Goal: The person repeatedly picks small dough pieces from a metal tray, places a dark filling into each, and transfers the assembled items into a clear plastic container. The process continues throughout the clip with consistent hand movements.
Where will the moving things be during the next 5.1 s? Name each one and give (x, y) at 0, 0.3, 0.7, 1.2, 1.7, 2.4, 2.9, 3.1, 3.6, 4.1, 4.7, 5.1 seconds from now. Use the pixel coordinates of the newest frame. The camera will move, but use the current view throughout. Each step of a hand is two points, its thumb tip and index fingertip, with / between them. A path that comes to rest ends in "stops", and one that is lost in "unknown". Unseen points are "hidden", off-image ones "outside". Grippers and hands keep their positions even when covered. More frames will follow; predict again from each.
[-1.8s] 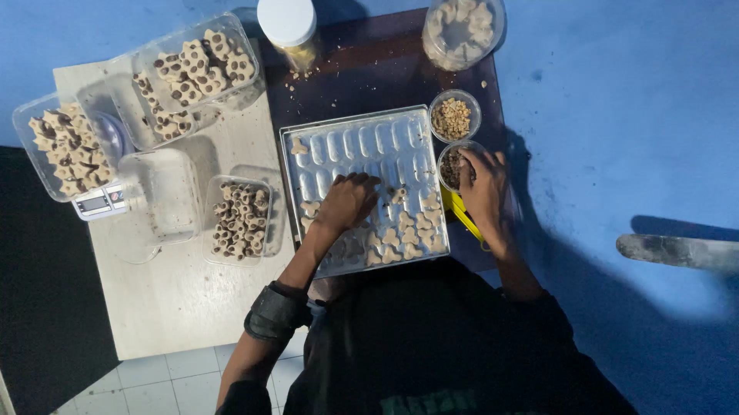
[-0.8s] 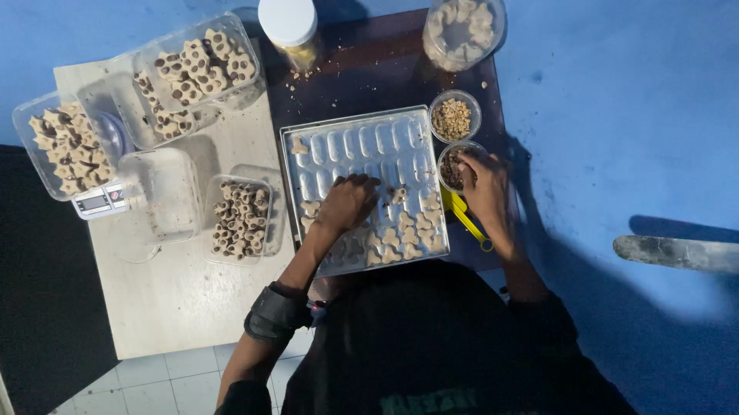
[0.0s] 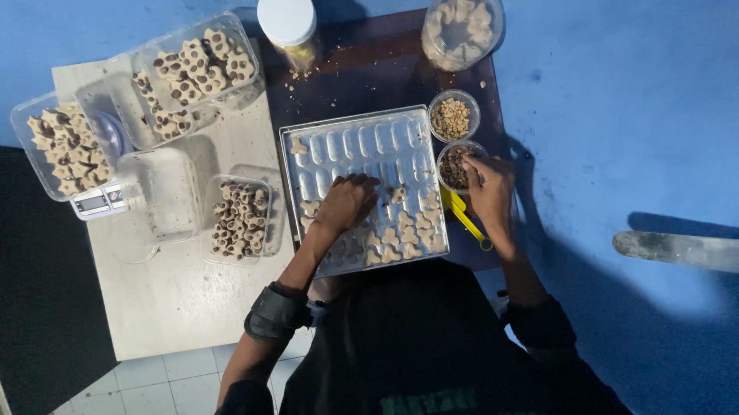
small three-lobed cookie: (397, 195) (397, 195) (397, 195) (397, 195) (397, 195) (399, 196) (401, 194) (401, 193) (359, 186) (265, 226) (229, 241) (231, 248)
left hand: (375, 197)/(376, 182) (376, 197)/(377, 181) (377, 197)/(377, 182) (377, 196)/(377, 181) (376, 198)/(377, 182) (377, 197)/(378, 182) (376, 197)/(376, 181) (373, 200)/(373, 184) (334, 224)/(333, 202) (223, 268)/(221, 256) (211, 275)/(205, 259) (215, 270)/(206, 249)
right hand: (464, 166)/(465, 158) (466, 164)/(466, 161) (466, 161)/(467, 162) (459, 165)/(461, 159) (410, 198)/(405, 188) (398, 201)/(396, 194) (404, 202)/(401, 180) (404, 198)/(400, 184) (367, 194)/(365, 181) (274, 231)/(271, 217) (232, 241)/(227, 230) (236, 242)/(229, 229)

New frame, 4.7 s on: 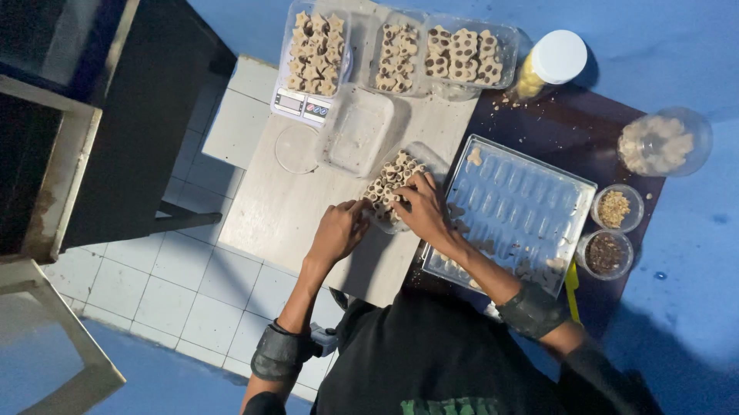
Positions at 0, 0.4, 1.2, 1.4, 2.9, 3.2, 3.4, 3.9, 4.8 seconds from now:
small three-lobed cookie: (519, 270) (519, 270) (519, 270) (519, 270) (528, 257) (530, 247) stops
left hand: (366, 222)/(369, 206) (375, 220)/(377, 198) (505, 223)/(512, 213) (527, 236)/(535, 225) (522, 256)/(528, 246) (519, 251)/(525, 233) (528, 244)/(521, 231) (515, 241)/(517, 226) (514, 240)/(522, 225)
right hand: (394, 205)/(396, 192) (404, 207)/(405, 193) (557, 245)/(564, 236) (606, 258)/(610, 250) (603, 254)/(607, 246) (604, 254)/(600, 250) (599, 255)/(600, 250) stops

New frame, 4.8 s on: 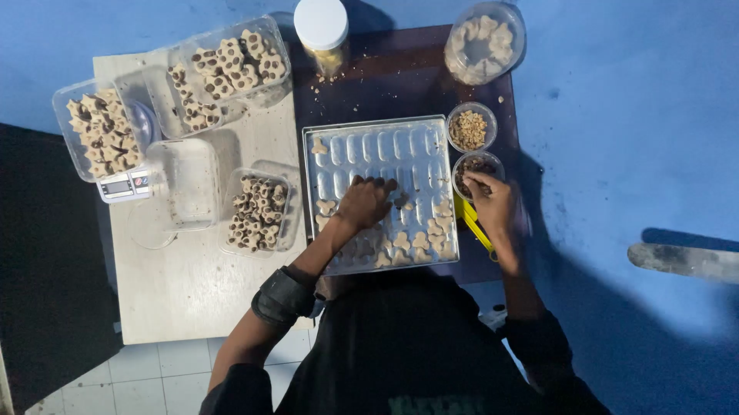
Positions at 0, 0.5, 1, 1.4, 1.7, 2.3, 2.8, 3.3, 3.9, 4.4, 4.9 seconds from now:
left hand: (391, 204)/(392, 186) (392, 204)/(393, 188) (391, 205)/(392, 188) (392, 205)/(392, 187) (391, 204)/(392, 188) (389, 206)/(390, 188) (388, 205)/(391, 187) (390, 203)/(392, 189) (410, 201)/(411, 188) (406, 200)/(407, 190) (403, 205)/(402, 196)
right hand: (468, 180)/(467, 173) (469, 175)/(467, 175) (465, 179)/(466, 171) (466, 181)/(466, 173) (454, 186)/(454, 181) (408, 203)/(405, 196) (408, 203)/(405, 197) (450, 189)/(448, 180) (464, 180)/(468, 170) stops

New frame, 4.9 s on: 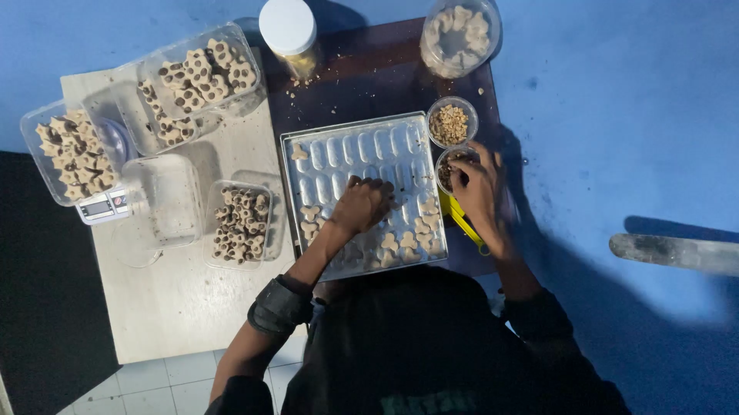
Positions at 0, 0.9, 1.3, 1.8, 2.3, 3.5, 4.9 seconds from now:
left hand: (389, 205)/(388, 196) (379, 202)/(378, 189) (376, 204)/(375, 190) (374, 204)/(376, 189) (375, 205)/(375, 191) (376, 204)/(378, 190) (367, 206)/(369, 192)
right hand: (455, 173)/(453, 162) (429, 184)/(426, 177) (398, 208)/(394, 201) (392, 211)/(393, 206) (392, 210)/(393, 205) (474, 174)/(480, 171) (386, 204)/(386, 199)

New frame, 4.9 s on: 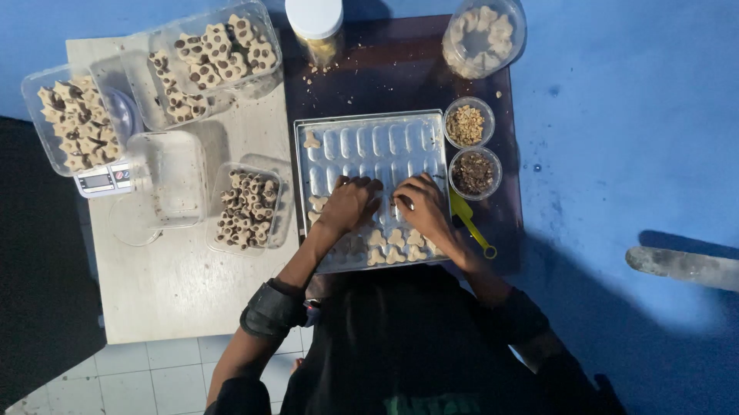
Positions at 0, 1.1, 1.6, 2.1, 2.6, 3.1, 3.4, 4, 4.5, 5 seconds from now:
left hand: (378, 201)/(380, 187) (381, 208)/(394, 194) (383, 209)/(396, 192) (385, 210)/(397, 192) (378, 209)/(390, 190) (381, 211)/(390, 192) (383, 210)/(391, 194) (380, 210)/(389, 192) (373, 208)/(384, 190) (377, 210)/(383, 189)
right hand: (396, 200)/(397, 195) (405, 199)/(401, 183) (407, 195)/(405, 179) (410, 196)/(406, 178) (416, 193)/(408, 183) (408, 196)/(405, 184) (409, 196)/(402, 183) (407, 198)/(404, 188) (406, 197)/(403, 188) (399, 196)/(398, 183)

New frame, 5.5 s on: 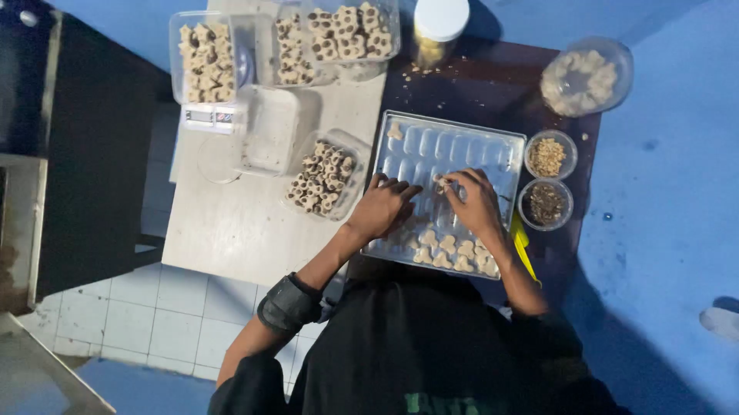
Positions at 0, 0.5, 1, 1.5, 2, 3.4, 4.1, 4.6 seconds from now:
small three-lobed cookie: (441, 183) (365, 170) (326, 174) hidden hidden hidden hidden hidden
left hand: (409, 209)/(419, 187) (312, 210)/(310, 180) (294, 188)/(292, 159) (332, 185)/(332, 151) (458, 185)/(466, 170) (492, 186)/(501, 178) (489, 187)/(500, 178) (493, 209)/(504, 196)
right hand: (446, 188)/(445, 177) (372, 172)/(370, 162) (329, 177)/(327, 169) (349, 183)/(342, 168) (493, 193)/(496, 182) (535, 202)/(541, 194) (538, 198)/(545, 194) (523, 212)/(522, 207)

